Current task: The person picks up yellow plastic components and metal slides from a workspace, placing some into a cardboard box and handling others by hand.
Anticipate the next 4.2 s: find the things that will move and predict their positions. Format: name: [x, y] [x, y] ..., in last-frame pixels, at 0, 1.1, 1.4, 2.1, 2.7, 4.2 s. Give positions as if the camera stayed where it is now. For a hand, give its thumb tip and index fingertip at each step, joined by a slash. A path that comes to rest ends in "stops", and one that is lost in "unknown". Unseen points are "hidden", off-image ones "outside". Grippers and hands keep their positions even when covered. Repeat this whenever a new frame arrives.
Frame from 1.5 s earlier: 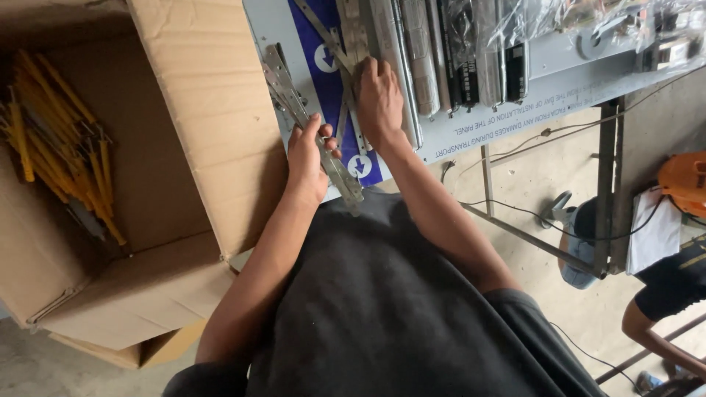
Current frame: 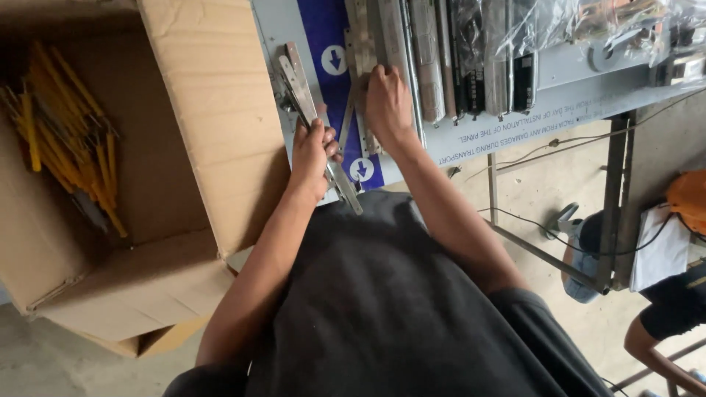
bundle of flat metal slides: [320, 132] [328, 133] [339, 127] [323, 135] [318, 145] [315, 135]
few loose metal slides: [357, 72] [348, 89] [334, 98] hidden hidden hidden
left hand: [320, 120]/[327, 117] [316, 106]/[330, 105] [341, 100]/[338, 93] [328, 124]/[326, 114] [328, 126]/[320, 124] [316, 122]/[318, 115]
right hand: [376, 82]/[377, 77] [365, 123]/[363, 109] [351, 146]/[354, 122] [387, 94]/[383, 98] [370, 90]/[368, 90] [356, 114]/[367, 103]

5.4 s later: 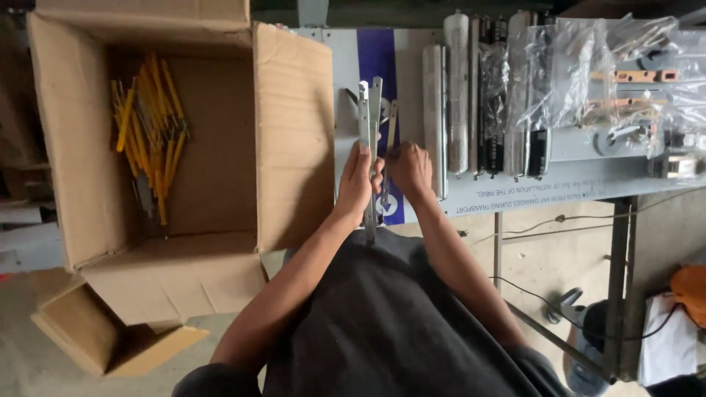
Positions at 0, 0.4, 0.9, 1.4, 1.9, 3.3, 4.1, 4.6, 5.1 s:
bundle of flat metal slides: [370, 154] [385, 122] [412, 138] [418, 132] [410, 150] [413, 152] [405, 137] [403, 147] [405, 143]
left hand: [364, 147]/[376, 138] [384, 128]/[395, 137] [426, 153]/[425, 129] [430, 145]/[431, 132] [426, 158]/[422, 142] [424, 165]/[429, 150] [422, 146]/[424, 130] [425, 153]/[429, 138] [422, 152]/[427, 137]
right hand: [386, 156]/[394, 162] [397, 160]/[400, 161] [411, 169]/[417, 166] [424, 160]/[443, 133] [404, 170]/[417, 128] [400, 155]/[406, 147] [415, 149]/[408, 147] [410, 153]/[405, 144] [416, 152]/[411, 151]

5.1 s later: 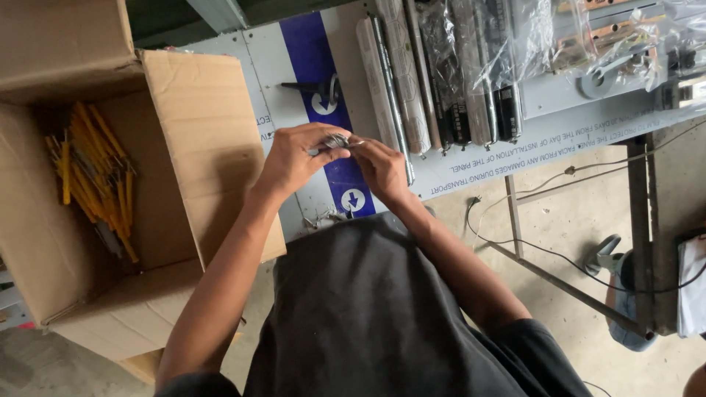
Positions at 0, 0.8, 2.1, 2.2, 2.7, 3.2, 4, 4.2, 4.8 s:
bundle of flat metal slides: [333, 143] [334, 143] [330, 162] [331, 163] [329, 160] [322, 140] [321, 166] [319, 155] [327, 148]
left hand: [349, 151]/[350, 134] [347, 151]/[342, 130] [352, 165]/[355, 153] [351, 162]/[356, 151] [350, 159]/[345, 153] [337, 139]/[336, 128] [340, 170]/[340, 168] [331, 158]/[323, 168] [339, 155]/[332, 137]
right hand: [352, 148]/[347, 148] [349, 153]/[338, 137] [372, 149]/[340, 157] [367, 143]/[335, 154] [384, 140]/[333, 144] [341, 180]/[336, 142] [311, 133]/[311, 129] [314, 137]/[314, 133] [314, 109]/[325, 107]

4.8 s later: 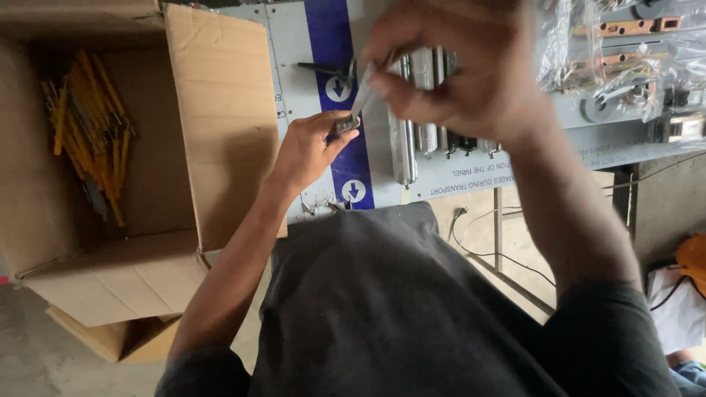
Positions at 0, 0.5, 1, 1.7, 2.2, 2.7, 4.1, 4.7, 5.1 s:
bundle of flat metal slides: [344, 126] [340, 128] [319, 118] [322, 116] [320, 117] [312, 115] [317, 115] [322, 120] [334, 138]
flat metal slide with holes: [365, 90] [447, 78] [401, 114] [409, 108] [350, 104] [385, 85] [342, 104] hidden hidden
left hand: [355, 134]/[350, 115] [348, 137]/[348, 121] [334, 116]/[337, 116] [336, 119]/[339, 113] [337, 125]/[337, 107] [332, 121]/[334, 106] [337, 120]/[332, 101] [351, 123]/[351, 111] [362, 136]/[365, 127]
right hand: [368, 60]/[376, 62] outside [444, 80]/[450, 56] [413, 99]/[408, 92] [367, 106]/[349, 108] [402, 68]/[405, 72] [349, 101]/[348, 80] [339, 128]/[333, 97] [337, 147]/[338, 132]

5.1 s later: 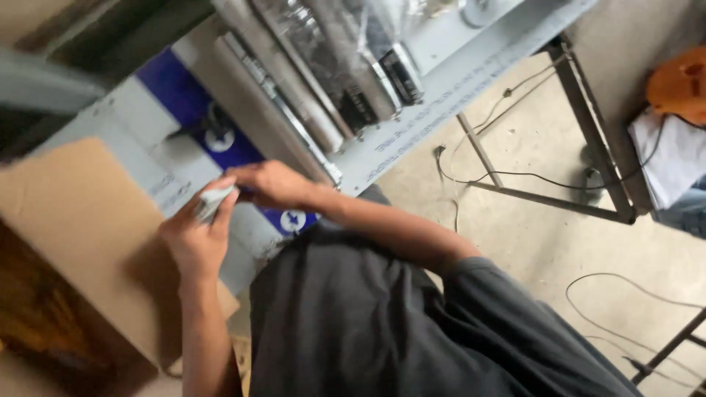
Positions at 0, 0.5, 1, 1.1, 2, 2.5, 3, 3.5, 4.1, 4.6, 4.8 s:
bundle of flat metal slides: [215, 202] [219, 212] [225, 195] [224, 193] outside outside outside outside outside outside outside
handful of yellow plastic rods: [28, 303] [28, 303] [28, 303] [28, 303] [28, 303] [28, 303] [28, 303] [19, 229] outside outside outside
left hand: [236, 189]/[231, 180] [243, 195]/[237, 189] [234, 178]/[223, 179] [233, 176]/[221, 178] outside outside outside outside outside outside outside
right hand: [231, 202]/[224, 187] [237, 200]/[226, 188] [246, 192]/[230, 172] [246, 187]/[233, 175] outside outside [21, 249]/[2, 217] [83, 206]/[73, 205] outside outside outside

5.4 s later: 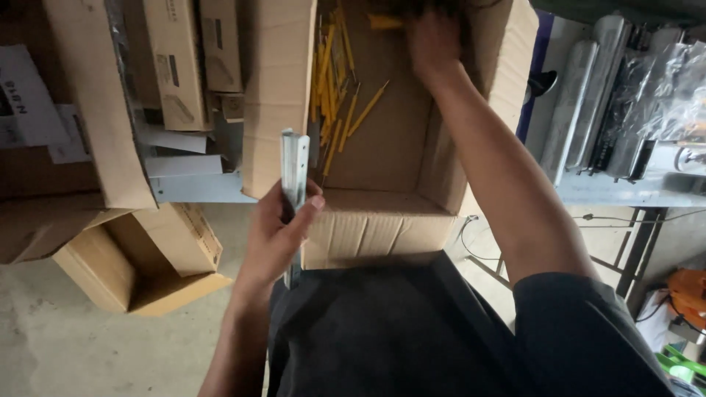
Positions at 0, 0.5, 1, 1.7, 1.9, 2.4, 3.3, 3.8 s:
right hand: [418, 30]/[411, 30] [319, 51]/[340, 76] [368, 62]/[376, 44] [401, 58]/[399, 46] [409, 57]/[412, 48] [394, 77]/[398, 68] [416, 21]/[434, 11] [399, 18]/[403, 12]

